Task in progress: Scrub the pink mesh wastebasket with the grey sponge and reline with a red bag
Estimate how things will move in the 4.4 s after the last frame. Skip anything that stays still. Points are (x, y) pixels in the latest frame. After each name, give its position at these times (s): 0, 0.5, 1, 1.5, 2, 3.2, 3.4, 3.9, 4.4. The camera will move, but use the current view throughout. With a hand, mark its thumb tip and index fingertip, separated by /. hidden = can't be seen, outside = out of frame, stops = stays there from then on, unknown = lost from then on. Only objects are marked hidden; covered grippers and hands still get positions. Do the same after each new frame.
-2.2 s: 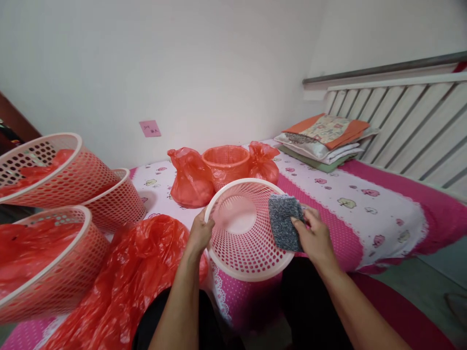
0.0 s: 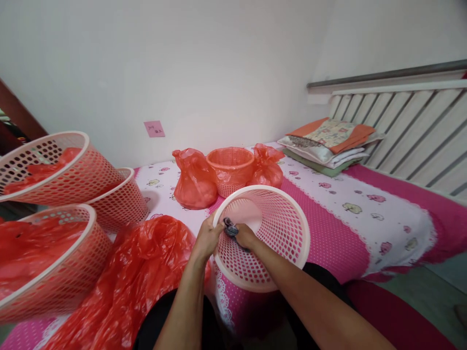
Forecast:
grey scrubbing sponge: (233, 231) (236, 242) (232, 260) (246, 315) (304, 258) (297, 251) (300, 249) (275, 233) (240, 214)
left hand: (227, 222)/(231, 208) (227, 222)/(229, 208) (226, 221)/(228, 206) (227, 221)/(228, 208) (224, 220)/(225, 208) (221, 219)/(217, 207) (219, 224)/(219, 206) (221, 226)/(225, 207) (225, 220)/(226, 206)
right hand: (228, 231)/(229, 236) (236, 246)/(229, 244) (244, 270)/(230, 264) (269, 306)/(259, 308) (303, 237)/(290, 229) (294, 232)/(290, 232) (296, 231)/(292, 230) (278, 228)/(277, 228) (248, 219)/(243, 215)

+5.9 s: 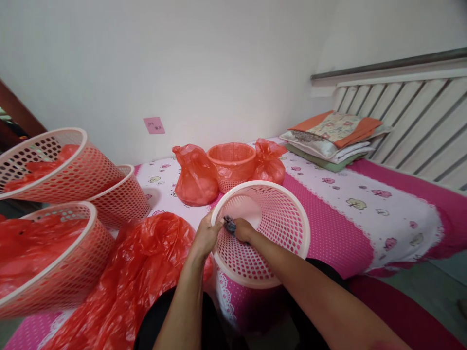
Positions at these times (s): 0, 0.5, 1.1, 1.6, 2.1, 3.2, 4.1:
empty pink mesh wastebasket: (260, 232) (259, 233) (260, 234) (259, 234) (260, 236) (256, 233) (251, 228)
grey scrubbing sponge: (231, 226) (234, 237) (234, 246) (229, 262) (242, 324) (299, 229) (292, 234)
right hand: (228, 229)/(230, 232) (229, 234)/(227, 234) (233, 251)/(227, 246) (234, 269)/(236, 265) (266, 314)/(262, 309) (304, 226)/(301, 218) (298, 233)/(297, 225)

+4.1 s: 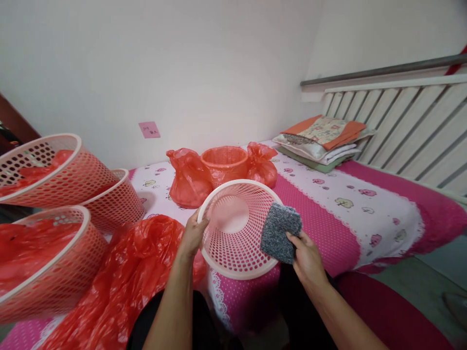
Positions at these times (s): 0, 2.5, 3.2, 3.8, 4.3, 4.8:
grey scrubbing sponge: (280, 232) (221, 225) (224, 242) (218, 249) (213, 250) (212, 256)
left hand: (213, 217)/(213, 204) (216, 212)/(220, 196) (217, 208)/(219, 198) stops
right hand: (285, 231)/(285, 224) (218, 226)/(217, 229) (219, 240)/(218, 240) (221, 257)/(215, 251) (214, 271)/(214, 255) (224, 275)/(216, 263)

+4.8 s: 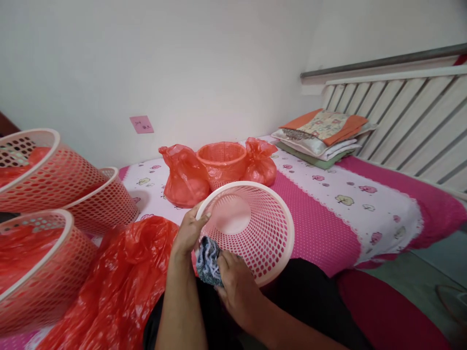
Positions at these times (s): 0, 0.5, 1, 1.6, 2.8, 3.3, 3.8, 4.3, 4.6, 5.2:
grey scrubbing sponge: (209, 262) (209, 260) (209, 252) (227, 286) (226, 213) (223, 230) (220, 235) (226, 246) (230, 254) (232, 270)
right hand: (221, 282)/(213, 270) (219, 283)/(213, 271) (215, 271)/(211, 264) (246, 288)/(236, 295) (233, 216)/(226, 214) (223, 233)/(221, 233) (217, 246)/(219, 243) unknown

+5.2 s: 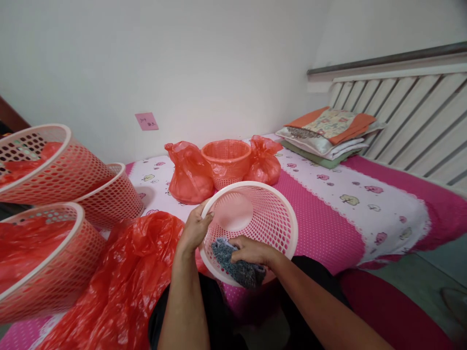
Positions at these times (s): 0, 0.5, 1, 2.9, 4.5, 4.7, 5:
grey scrubbing sponge: (236, 264) (240, 288) (280, 246) (288, 219) (225, 225) stops
right hand: (233, 261)/(227, 259) (242, 290)/(237, 281) (280, 245)/(275, 242) (290, 218)/(289, 214) (227, 232)/(225, 228) (225, 228)/(224, 229) (225, 228)/(223, 230)

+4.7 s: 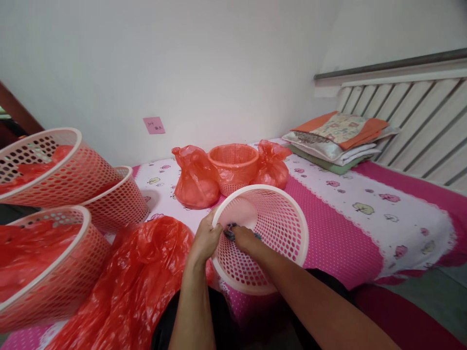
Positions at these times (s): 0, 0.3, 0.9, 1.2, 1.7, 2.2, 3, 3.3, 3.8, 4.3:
empty pink mesh wastebasket: (258, 237) (258, 237) (258, 237) (259, 237) (259, 238) (258, 237) (257, 237) (257, 239) (255, 244) (261, 250)
grey scrubbing sponge: (231, 231) (230, 234) (232, 240) (234, 247) (234, 253) (238, 270) (292, 281) (323, 280) (344, 295) (355, 298)
left hand: (222, 225)/(230, 203) (221, 224)/(230, 204) (220, 225)/(228, 204) (221, 226)/(229, 203) (222, 225)/(230, 204) (222, 224)/(230, 207) (223, 227)/(230, 207) (220, 229)/(228, 207) (220, 229)/(227, 210) (223, 239)/(227, 216)
right hand: (231, 235)/(230, 235) (231, 234)/(229, 237) (234, 244)/(231, 245) (245, 256)/(236, 256) (245, 265)/(233, 260) (252, 284)/(239, 283) (319, 297)/(299, 294) (339, 286)/(324, 281) (351, 292)/(333, 263) (364, 292)/(340, 270)

